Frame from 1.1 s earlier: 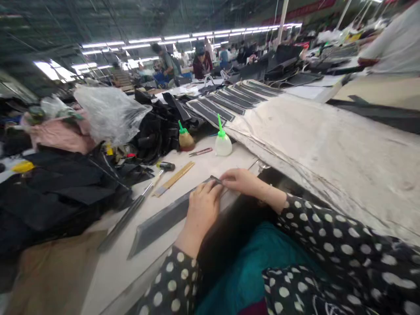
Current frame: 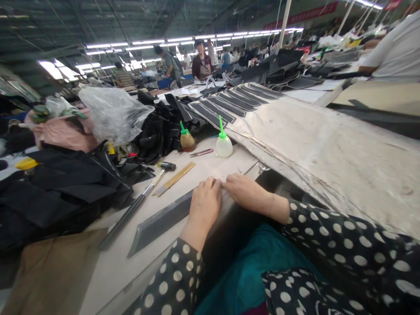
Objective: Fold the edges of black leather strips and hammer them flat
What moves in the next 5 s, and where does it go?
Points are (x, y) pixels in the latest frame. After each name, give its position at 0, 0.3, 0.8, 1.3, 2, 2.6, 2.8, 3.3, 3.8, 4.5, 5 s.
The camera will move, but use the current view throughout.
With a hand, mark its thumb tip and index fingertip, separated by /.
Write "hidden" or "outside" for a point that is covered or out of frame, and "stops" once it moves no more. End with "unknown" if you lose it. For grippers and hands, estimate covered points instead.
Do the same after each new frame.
black leather strip: (173, 214) (174, 214) (174, 214) (173, 214) (173, 213) (175, 209) (175, 207) (192, 197) (193, 198) (185, 204) (174, 210)
left hand: (220, 191)/(221, 181) (220, 192)/(222, 183) (215, 186)/(217, 183) (213, 185)/(207, 174) (207, 184)/(207, 180) (202, 180)/(207, 178) (200, 183)/(207, 182) (192, 189)/(198, 185) (191, 190)/(199, 187) (177, 202)/(187, 196) (158, 219)/(156, 199)
right hand: (229, 189)/(227, 190) (231, 190)/(229, 191) (231, 189)/(229, 191) (224, 184)/(220, 187) (213, 176)/(209, 180) (213, 173)/(211, 175) (212, 179)/(214, 179) (212, 180)/(216, 177) (201, 188)/(203, 187) (195, 194)/(190, 196) (187, 202)/(190, 193)

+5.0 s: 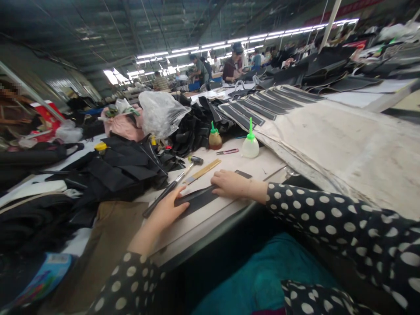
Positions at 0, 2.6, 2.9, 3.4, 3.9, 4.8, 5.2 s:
black leather strip: (201, 198) (248, 213) (248, 213) (246, 212) (248, 212) (252, 216) (253, 217)
left hand: (188, 203)/(186, 186) (209, 191)/(205, 174) (210, 191)/(203, 172) (199, 190)/(204, 186) (199, 192)/(206, 190) (205, 190)/(211, 184) (207, 191)/(213, 190)
right hand: (213, 193)/(215, 186) (222, 162)/(213, 150) (213, 187)/(200, 176) (211, 184)/(203, 186) (212, 186)/(209, 190) (220, 177)/(212, 180) (218, 183)/(216, 186)

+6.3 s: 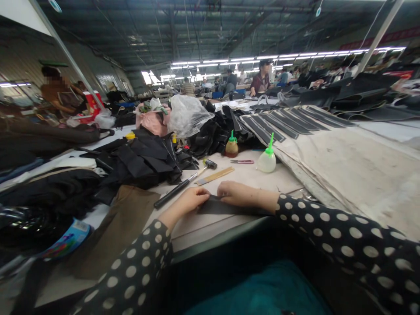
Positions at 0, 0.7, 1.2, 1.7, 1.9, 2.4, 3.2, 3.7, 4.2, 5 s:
black leather strip: (233, 208) (225, 199) (225, 200) (238, 192) (237, 192) (229, 196) (230, 196) (230, 196) (230, 197) (232, 195)
hammer with black grip: (186, 183) (186, 183) (186, 183) (186, 183) (186, 183) (186, 183) (188, 182) (167, 208) hidden hidden
left hand: (211, 197)/(211, 199) (199, 197)/(203, 196) (199, 196)/(203, 199) (201, 201)/(207, 201) (203, 202)/(208, 201) (203, 200)/(205, 202) (187, 188)/(184, 191) (163, 235)/(163, 243) unknown
right hand: (223, 200)/(218, 199) (219, 194)/(214, 193) (217, 194)/(213, 196) (218, 199)/(217, 201) (218, 199)/(218, 201) (233, 195)/(236, 196) (236, 197)/(235, 194) (236, 197)/(235, 194) (236, 197)/(235, 194) (240, 202)/(237, 203)

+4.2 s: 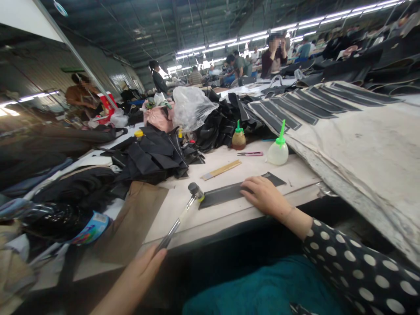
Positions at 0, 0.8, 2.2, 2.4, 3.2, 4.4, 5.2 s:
black leather strip: (235, 192) (236, 189) (238, 187) (235, 189) (236, 185) (245, 186) (246, 179)
hammer with black grip: hidden hidden (240, 178) (243, 193) hidden (202, 173) (186, 182)
right hand: (242, 191)/(241, 188) (245, 197)/(243, 197) (250, 204)/(245, 196) (251, 204)/(246, 196) (251, 204)/(246, 196) (249, 202)/(245, 193) (249, 190)/(242, 182)

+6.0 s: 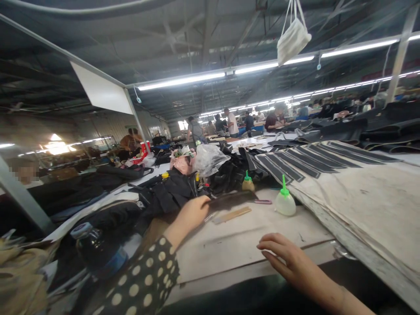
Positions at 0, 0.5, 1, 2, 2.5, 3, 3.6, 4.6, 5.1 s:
black leather strip: (226, 201) (154, 207) stops
hammer with black grip: (205, 220) (211, 215) (200, 228) stops
black leather strip: (270, 170) (270, 170) (270, 170) (270, 170) (270, 170) (273, 158) (264, 127) (218, 201) (224, 201)
left hand: (206, 206)/(211, 205) (213, 217)/(218, 209) (251, 229)/(256, 230) (249, 230)/(255, 231) (249, 230)/(255, 231) (248, 229)/(255, 231) (247, 228)/(254, 230) (205, 209)/(234, 216) (203, 229)/(210, 217)
right hand: (265, 253)/(257, 254) (258, 258)/(250, 259) (314, 198)/(313, 202) (292, 175)/(290, 177) (295, 180)/(291, 180) (284, 153)/(283, 153) (270, 103)/(266, 102) (217, 151)/(215, 147) (252, 163)/(251, 172)

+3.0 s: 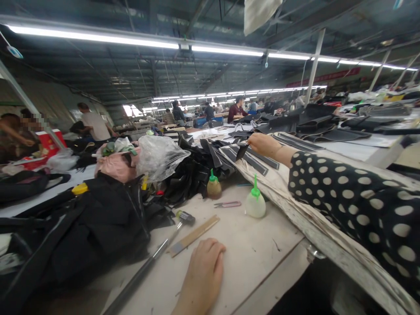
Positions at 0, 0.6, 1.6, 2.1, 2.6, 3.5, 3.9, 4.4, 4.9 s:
black leather strip: (240, 152) (232, 113) (162, 267) (179, 249) (209, 284) (206, 292) (206, 292) (199, 290) (197, 290)
left hand: (219, 255)/(227, 254) (218, 255)/(227, 254) (132, 293)/(199, 272) outside/(155, 277) outside/(170, 312) outside outside (231, 295)/(232, 283) (233, 293)/(232, 282)
right hand: (251, 146)/(250, 147) (239, 79)/(235, 78) (141, 156)/(128, 146) (234, 181)/(228, 191) (249, 231)/(243, 228) (257, 233)/(250, 228) (255, 233)/(248, 229) (261, 232)/(256, 230) (258, 238)/(254, 240)

